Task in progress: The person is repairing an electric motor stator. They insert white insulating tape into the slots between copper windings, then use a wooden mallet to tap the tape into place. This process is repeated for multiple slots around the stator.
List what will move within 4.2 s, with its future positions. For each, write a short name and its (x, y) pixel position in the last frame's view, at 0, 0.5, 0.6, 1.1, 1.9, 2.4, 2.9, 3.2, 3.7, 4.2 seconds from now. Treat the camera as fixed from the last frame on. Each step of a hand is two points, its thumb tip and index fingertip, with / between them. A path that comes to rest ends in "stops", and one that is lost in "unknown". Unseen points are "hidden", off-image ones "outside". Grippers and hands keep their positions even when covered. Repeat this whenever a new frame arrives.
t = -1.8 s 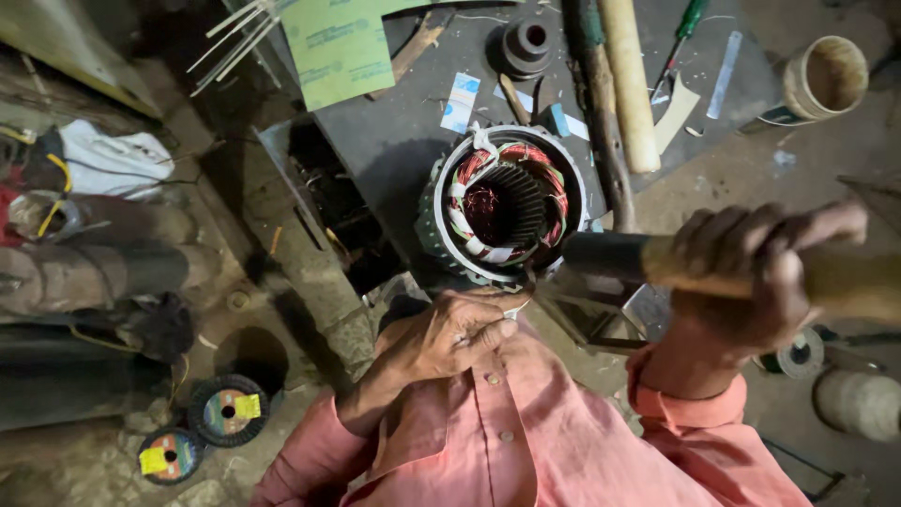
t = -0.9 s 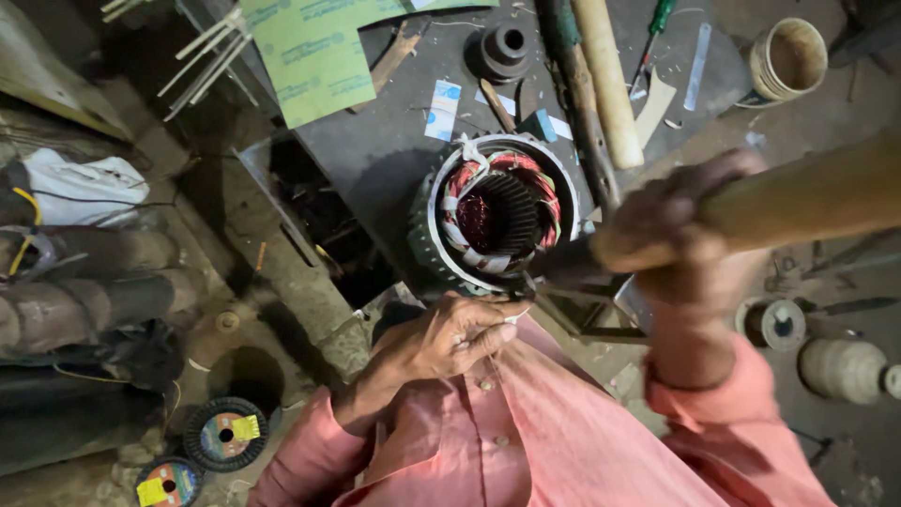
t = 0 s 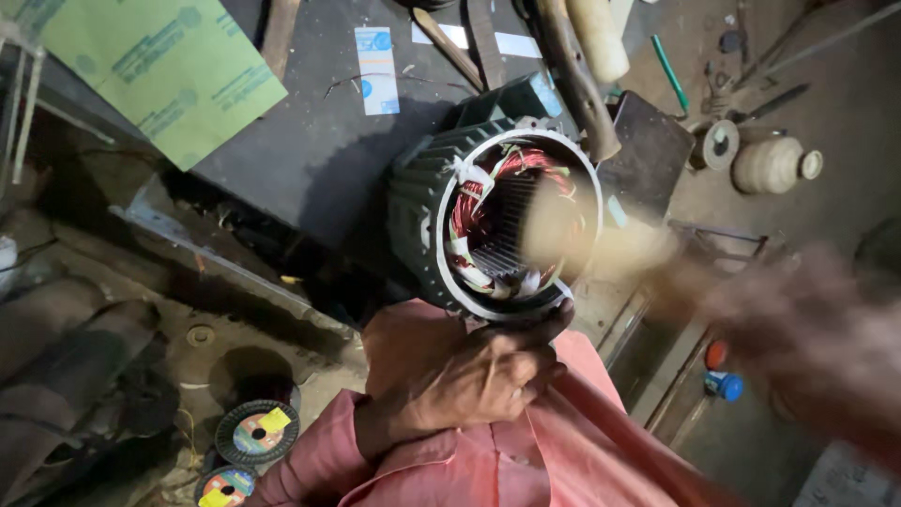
wooden mallet with black end: (662, 256) (648, 269) (653, 170) (687, 103) (544, 20) stops
white insulating tape strip: (563, 290) (567, 294) (566, 292) (566, 291) (561, 336) (550, 332) (574, 350) (565, 339) (526, 249) (522, 245)
left hand: (548, 371)/(551, 351) (556, 377)/(547, 366) (556, 376)/(548, 366) (553, 374)/(547, 357) (566, 360)/(567, 315) (550, 356)/(551, 340) (564, 369)/(576, 349) (559, 330)/(565, 308) (516, 237)/(500, 228) (516, 234)/(494, 220)
right hand: (661, 377)/(628, 287) (646, 342)/(618, 249) (658, 269)/(650, 165) (681, 166)/(712, 49) (555, 208)/(516, 124) (471, 243)/(455, 145) (547, 279)/(538, 305) (551, 269)/(533, 295) (533, 252)/(515, 276) (529, 251)/(511, 272)

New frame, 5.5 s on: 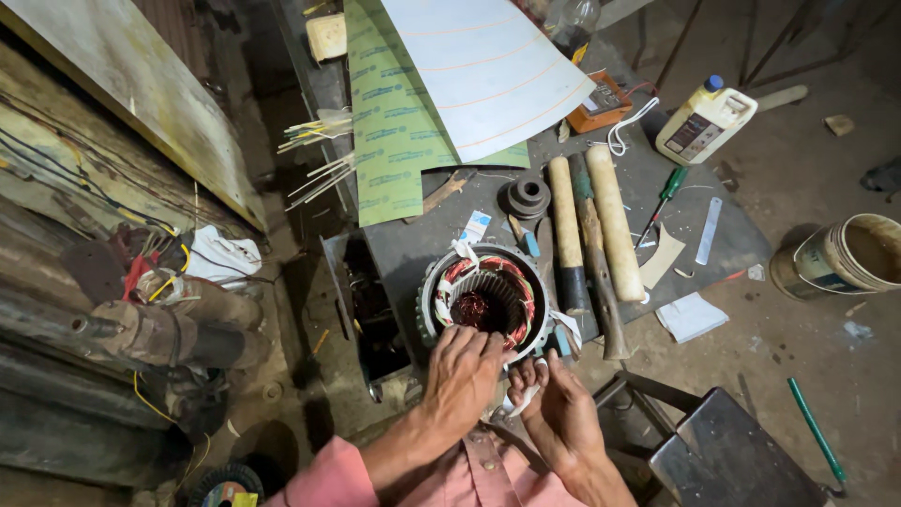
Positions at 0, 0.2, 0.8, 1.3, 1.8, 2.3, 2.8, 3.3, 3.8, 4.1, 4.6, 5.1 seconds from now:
left hand: (513, 354)/(499, 339) (525, 348)/(502, 345) (521, 338)/(501, 346) (505, 333)/(501, 325) (481, 324)/(487, 307) (523, 307)/(526, 272) (516, 344)/(494, 347) (497, 338)/(490, 335) (486, 347)/(483, 351) (482, 361)/(487, 344) (489, 354)/(492, 340) (516, 322)/(515, 276)
right hand: (554, 352)/(543, 373) (558, 353)/(550, 378) (560, 356)/(554, 387) (558, 354)/(550, 377) (560, 362)/(552, 396) (557, 362)/(548, 395) (557, 357)/(553, 390) (556, 359)/(552, 394) (553, 352)/(547, 383) (551, 349)/(549, 383) (556, 351)/(556, 385) (560, 363)/(545, 393)

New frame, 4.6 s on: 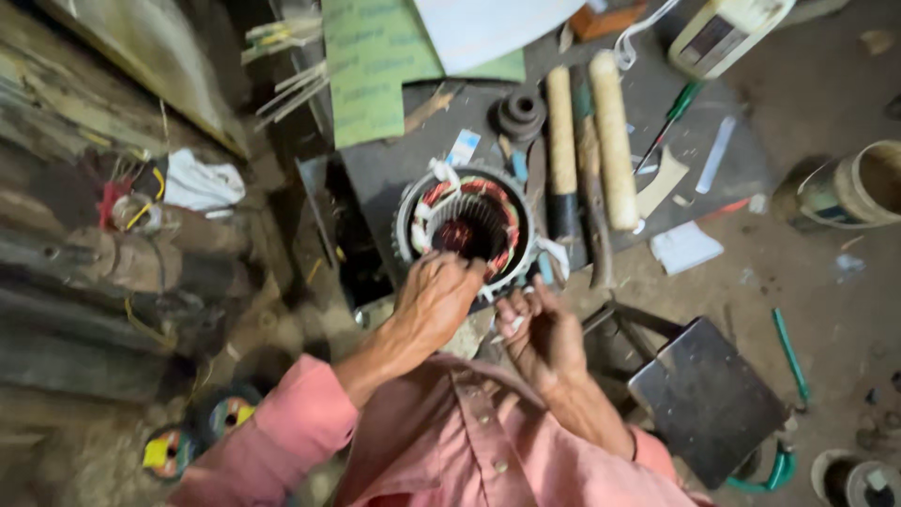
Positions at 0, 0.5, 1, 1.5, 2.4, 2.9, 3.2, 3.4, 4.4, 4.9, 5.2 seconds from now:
white insulating tape strip: (510, 327) (512, 313) (515, 318) (516, 330) (527, 351) (546, 335) (528, 334) (536, 341) (519, 300) (510, 253) (504, 256)
left hand: (472, 280)/(476, 266) (500, 246)/(500, 197) (567, 252)/(589, 192) (489, 319)/(502, 282) (493, 324)/(508, 311) (518, 324)/(513, 315) (517, 321)/(516, 316) (523, 330)/(523, 313) (492, 285)/(495, 274) (474, 281)/(471, 241) (481, 289)/(472, 276)
right hand: (542, 277)/(540, 311) (545, 288)/(527, 318) (544, 307)/(529, 340) (527, 348)/(520, 366) (535, 380)/(555, 390) (563, 336)/(558, 345) (543, 348)/(548, 346) (554, 348)/(541, 366) (542, 310)/(539, 305) (490, 270)/(494, 265) (486, 272)/(495, 267)

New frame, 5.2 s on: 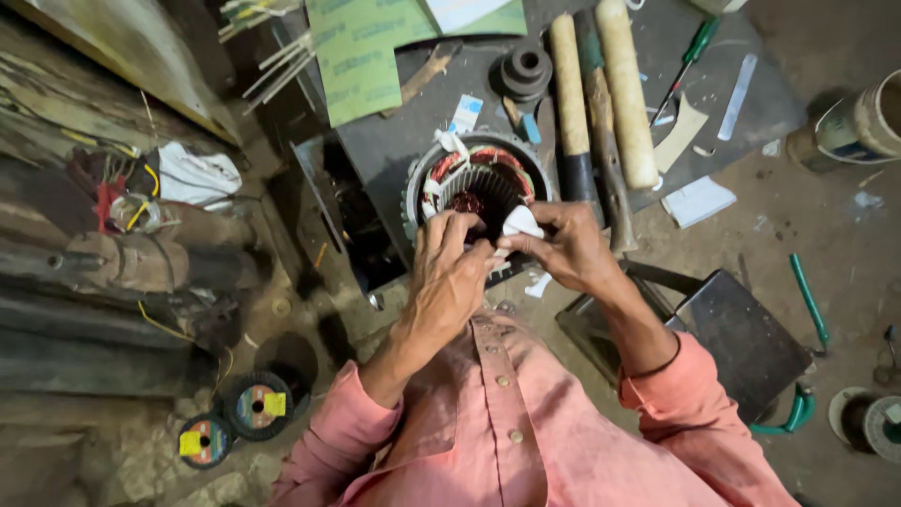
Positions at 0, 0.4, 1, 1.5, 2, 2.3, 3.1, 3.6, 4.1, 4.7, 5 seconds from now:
white insulating tape strip: (520, 224) (518, 220) (504, 216) (511, 235) (521, 247) (520, 249) (547, 290) (541, 278) (522, 230) (526, 222) (525, 232)
left hand: (499, 261)/(488, 248) (496, 260)/(480, 247) (499, 253)/(477, 231) (492, 239)/(487, 230) (463, 266)/(456, 261) (464, 268)/(457, 264) (584, 209)/(606, 134) (514, 196)/(526, 158) (499, 261)/(487, 241) (487, 250)/(481, 242) (503, 259)/(484, 236)
right hand: (502, 243)/(511, 236) (498, 236)/(509, 229) (491, 228)/(502, 217) (495, 257)/(502, 235) (513, 244)/(503, 243) (505, 252)/(503, 253) (527, 291)/(525, 278) (519, 273)/(519, 264) (497, 240)/(507, 229) (511, 224)/(513, 221) (507, 235)/(507, 229)

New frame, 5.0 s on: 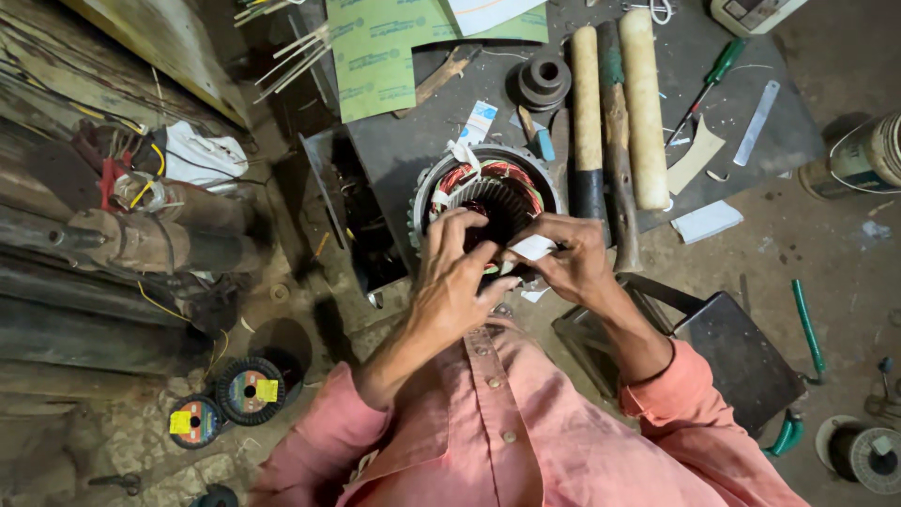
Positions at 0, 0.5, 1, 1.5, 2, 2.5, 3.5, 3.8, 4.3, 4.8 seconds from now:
white insulating tape strip: (531, 249) (511, 265) (512, 268) (511, 263) (514, 273) (517, 296) (523, 325) (508, 291) (518, 314) (524, 323)
white tape with wire needle: (579, 235) (579, 235) (579, 235) (615, 218) (663, 196) (586, 303) (562, 318) (576, 311) (563, 280) (563, 282)
left hand: (506, 275)/(489, 250) (491, 252)/(495, 241) (490, 245)/(490, 243) (490, 244)/(493, 239) (494, 263)/(504, 254) (489, 295)/(512, 286) (510, 324)/(509, 312) (513, 279)/(498, 294) (521, 320)/(517, 319) (530, 328)/(519, 330)
right hand: (513, 250)/(513, 244) (515, 302)/(521, 264) (586, 260)/(585, 248) (536, 145)/(534, 120) (658, 167)/(661, 164) (635, 271)/(622, 246) (635, 316)/(634, 296) (611, 288)/(613, 282) (563, 281)/(562, 278) (574, 276)/(566, 263)

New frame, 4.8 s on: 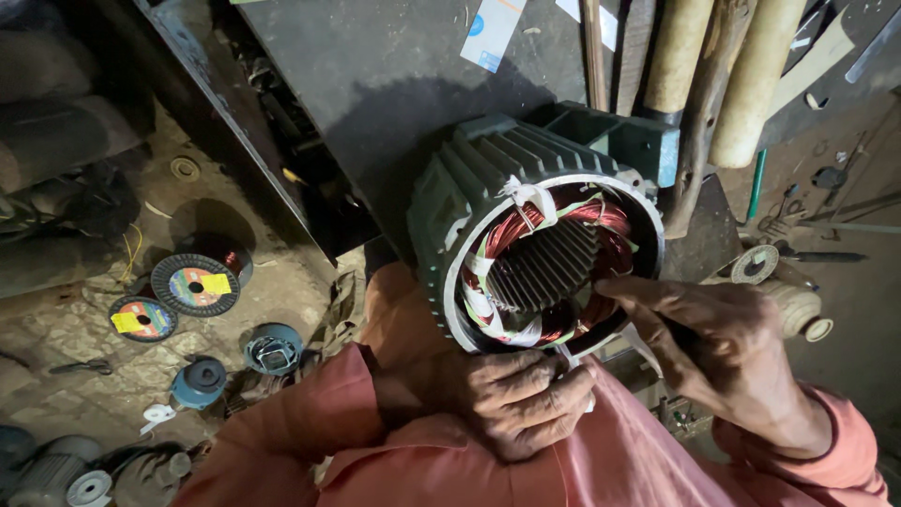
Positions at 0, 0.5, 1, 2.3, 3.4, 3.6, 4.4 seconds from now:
white insulating tape strip: (580, 380) (579, 380) (583, 380) (552, 340) (554, 333) stops
white tape with wire needle: (641, 346) hidden hidden (671, 333) (616, 278) (616, 287) (573, 226)
left hand: (590, 395)/(573, 388) (588, 384)/(573, 388) (576, 363)/(568, 374) (535, 313)/(561, 318) (535, 310)/(555, 312) stops
right hand: (648, 322)/(639, 302) (648, 323)/(611, 287) (606, 294)/(630, 331) (556, 253)/(539, 235) (545, 218)/(543, 199) (552, 235)/(542, 227) (526, 204)/(501, 157)

